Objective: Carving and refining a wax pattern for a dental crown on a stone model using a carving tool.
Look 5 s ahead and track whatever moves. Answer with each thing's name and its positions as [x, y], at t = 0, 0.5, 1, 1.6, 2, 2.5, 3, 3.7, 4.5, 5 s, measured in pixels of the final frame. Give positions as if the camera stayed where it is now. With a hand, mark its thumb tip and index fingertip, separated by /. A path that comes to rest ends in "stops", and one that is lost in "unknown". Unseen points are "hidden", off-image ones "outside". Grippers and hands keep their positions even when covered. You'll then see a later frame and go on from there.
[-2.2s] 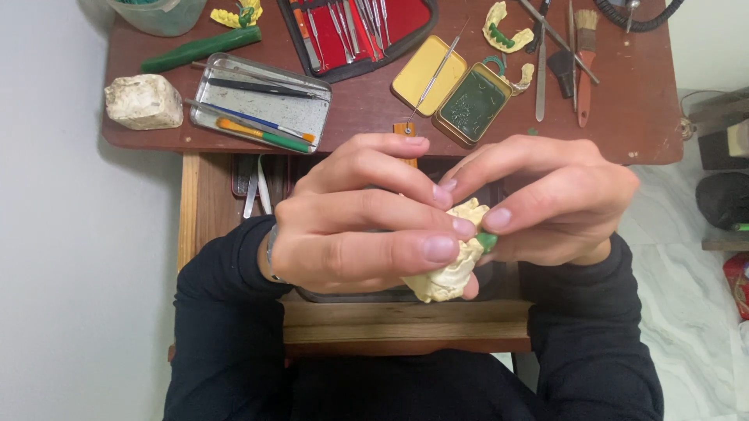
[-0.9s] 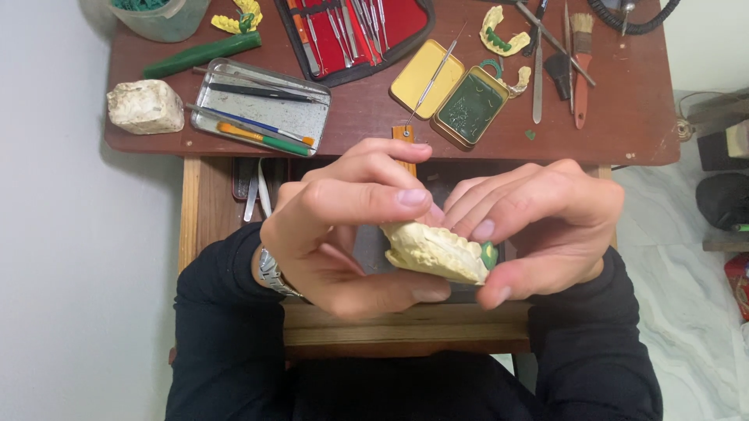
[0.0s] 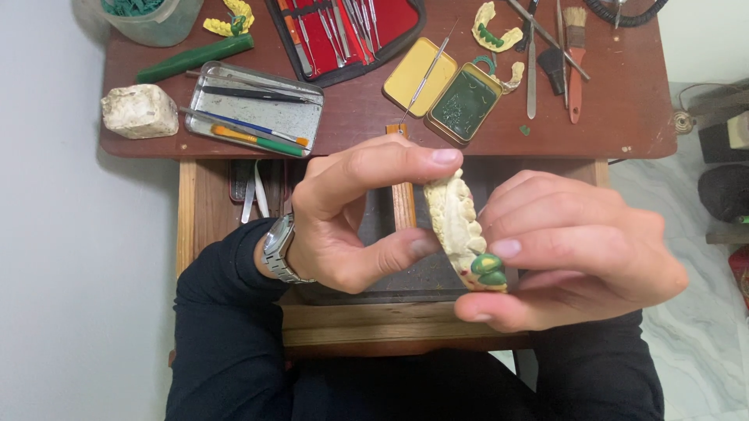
cream stone dental model with red marks: [458, 232] [461, 240] [466, 246] [450, 253] [443, 257] [442, 269] [435, 287] [442, 303] [439, 319] [446, 270]
green wax crown pattern: [488, 270] [485, 280] [481, 291] [484, 293] [479, 289] [477, 282] [480, 276] [496, 293] [497, 306] [482, 260]
left hand: [435, 242]/[443, 162] [436, 248]/[451, 165] [437, 253]/[459, 172] [435, 284]/[426, 206] [429, 297]/[412, 240] [435, 287]/[411, 273] [422, 290]/[384, 279] [437, 339]/[388, 282] [410, 324]/[382, 317] [466, 299]/[424, 252]
right hand: [454, 303]/[509, 251] [454, 353]/[512, 262] [445, 358]/[504, 276] [440, 340]/[498, 274] [440, 315]/[486, 269] [443, 297]/[483, 263] [454, 293]/[489, 252] [480, 327]/[500, 270] [484, 320]/[495, 280] [475, 287]/[494, 241]

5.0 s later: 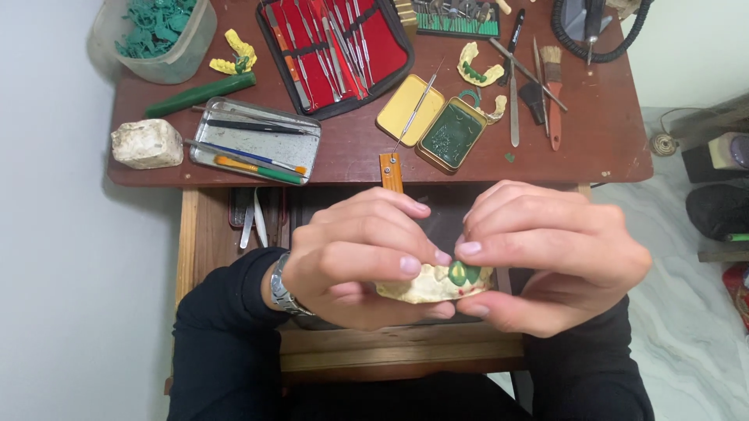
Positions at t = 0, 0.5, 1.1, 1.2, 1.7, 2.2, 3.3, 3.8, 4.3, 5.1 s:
cream stone dental model with red marks: [431, 283] [427, 323] [387, 214] [385, 210] [405, 211] [404, 223] [402, 240] [421, 266] [447, 298] [445, 307]
green wax crown pattern: [463, 272] [467, 311] [424, 200] [424, 203] [448, 222] [448, 237] [449, 244] [460, 249] [484, 266] [479, 268]
small black sandpaper piece: [532, 98] [532, 98] [532, 98] [532, 98] [533, 90] [572, 41] [534, 82] [524, 93] stops
left hand: [451, 310]/[408, 266] [445, 339]/[400, 298] [422, 244]/[403, 196] [417, 241]/[401, 190] [432, 249]/[399, 136] [430, 262]/[409, 151] [430, 282]/[383, 204] [445, 299]/[401, 241] [443, 338]/[422, 271] [423, 384]/[419, 276]
right hand: [460, 299]/[473, 255] [457, 333]/[469, 289] [559, 106]/[586, 45] [575, 62]/[589, 34] [534, 106]/[549, 94] [589, 75]/[594, 52] [550, 91]/[557, 88] [460, 272]/[482, 226] [489, 302]/[505, 241] [486, 308]/[495, 246]

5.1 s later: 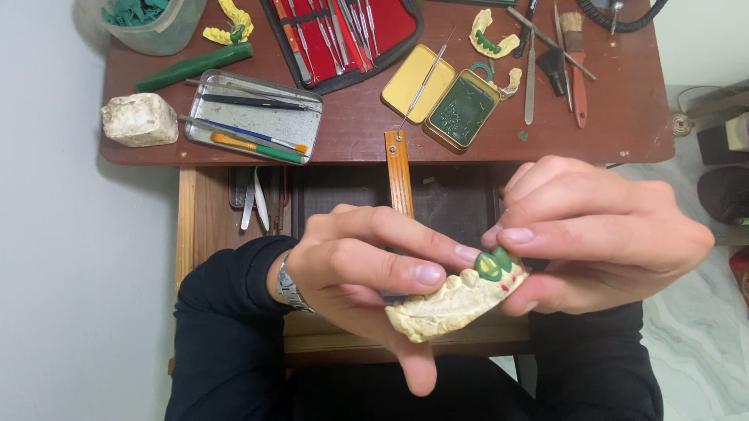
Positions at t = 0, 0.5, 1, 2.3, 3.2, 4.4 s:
cream stone dental model with red marks: [454, 305] [461, 327] [462, 341] [469, 346] [447, 339] [489, 261]
green wax crown pattern: [493, 264] [492, 274] [492, 282] [492, 282] [485, 289] [486, 248]
left hand: [429, 387]/[427, 275] [435, 398]/[440, 297] [446, 390]/[441, 309] [453, 332]/[456, 316] [414, 333]/[391, 306] [460, 263]/[448, 233]
right hand: [498, 305]/[511, 240] [494, 308]/[503, 246] [495, 314]/[496, 253] [489, 305]/[493, 255] [474, 325]/[486, 266] [490, 276]/[541, 260]

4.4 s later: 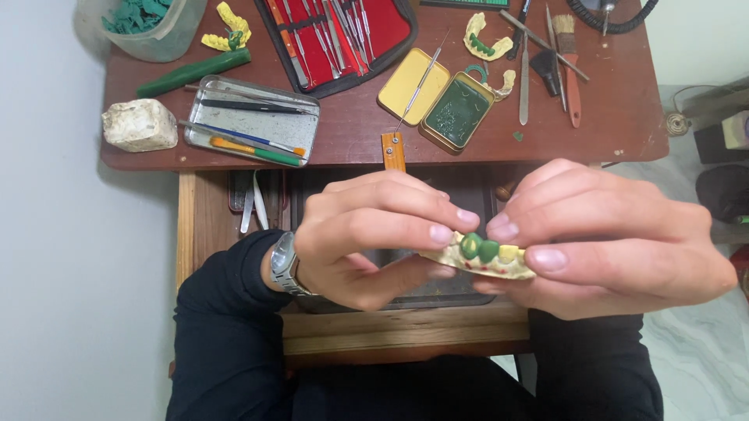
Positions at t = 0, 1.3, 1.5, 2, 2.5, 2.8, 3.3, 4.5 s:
cream stone dental model with red marks: [482, 261] [478, 272] [477, 272] [465, 233] [457, 251] [461, 241] [476, 235] [468, 273]
green wax crown pattern: [479, 248] [469, 261] [469, 261] [469, 270] [462, 284] [464, 273] [467, 249] [457, 250]
left hand: [454, 263]/[441, 233] [456, 259]/[460, 239] [458, 264]/[463, 239] [459, 251]/[460, 252] [432, 266]/[421, 270] [451, 249]/[447, 250] [462, 257]/[458, 239] [432, 271]/[436, 230]
right hand: [483, 275]/[532, 259] [478, 289]/[526, 276] [475, 287]/[524, 274] [491, 281]/[513, 267] [506, 283]/[517, 268] [491, 267]/[510, 241] [474, 260]/[494, 206] [497, 300]/[507, 244]

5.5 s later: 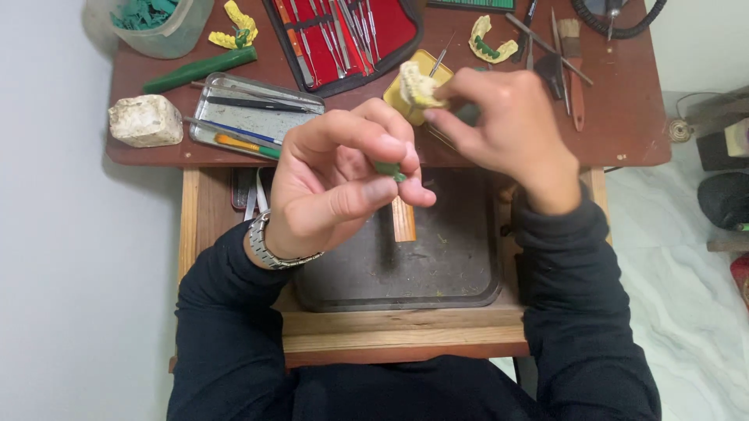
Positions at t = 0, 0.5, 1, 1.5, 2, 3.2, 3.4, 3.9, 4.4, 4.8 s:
cream stone dental model with red marks: [417, 90] [384, 104] [354, 117] stops
green wax crown pattern: [390, 171] [397, 150] [411, 151] [398, 143] [418, 168] [432, 222] [429, 228] [428, 227] [433, 231] [436, 232]
double-ended metal carving tool: [429, 77] [429, 77] [429, 77] [471, 97] [511, 99] [561, 316] [550, 323] [536, 321] [540, 320] [542, 317]
left hand: [390, 191]/[391, 151] [396, 172]/[389, 119] [416, 179]/[401, 128] [407, 167]/[386, 125] [415, 195]/[402, 131] [427, 240]/[409, 236] [419, 238]/[405, 230] [422, 236]/[408, 229] [422, 244]/[411, 227] [424, 244]/[418, 229]
right hand: [437, 115]/[443, 101] [379, 136]/[384, 124] [438, 91]/[424, 80] [467, 83]/[465, 74] [498, 105]/[504, 97] [499, 305]/[542, 296] [497, 308]/[535, 301] [480, 296]/[529, 295] [486, 299]/[530, 298] [491, 292]/[533, 295]

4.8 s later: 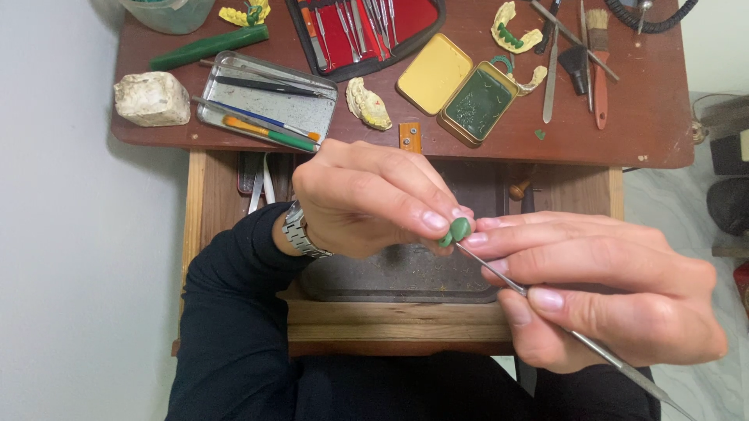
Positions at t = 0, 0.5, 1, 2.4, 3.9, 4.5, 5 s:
green wax crown pattern: [455, 232] [457, 231] [460, 231] [448, 226] [446, 220] [443, 219] [437, 232]
double-ended metal carving tool: [566, 327] [581, 326] [586, 324] [562, 330] [555, 328] stops
left hand: [441, 244]/[436, 229] [441, 240]/[439, 225] [443, 239]/[441, 224] [435, 214]/[431, 229] [444, 226]/[430, 222] [442, 223]/[427, 223] [432, 220]/[418, 227]
right hand: [509, 296]/[557, 303] [515, 296]/[567, 303] [515, 292]/[571, 299] [495, 283]/[545, 300] [488, 284]/[533, 297] [492, 277]/[534, 295] [488, 281]/[529, 301]

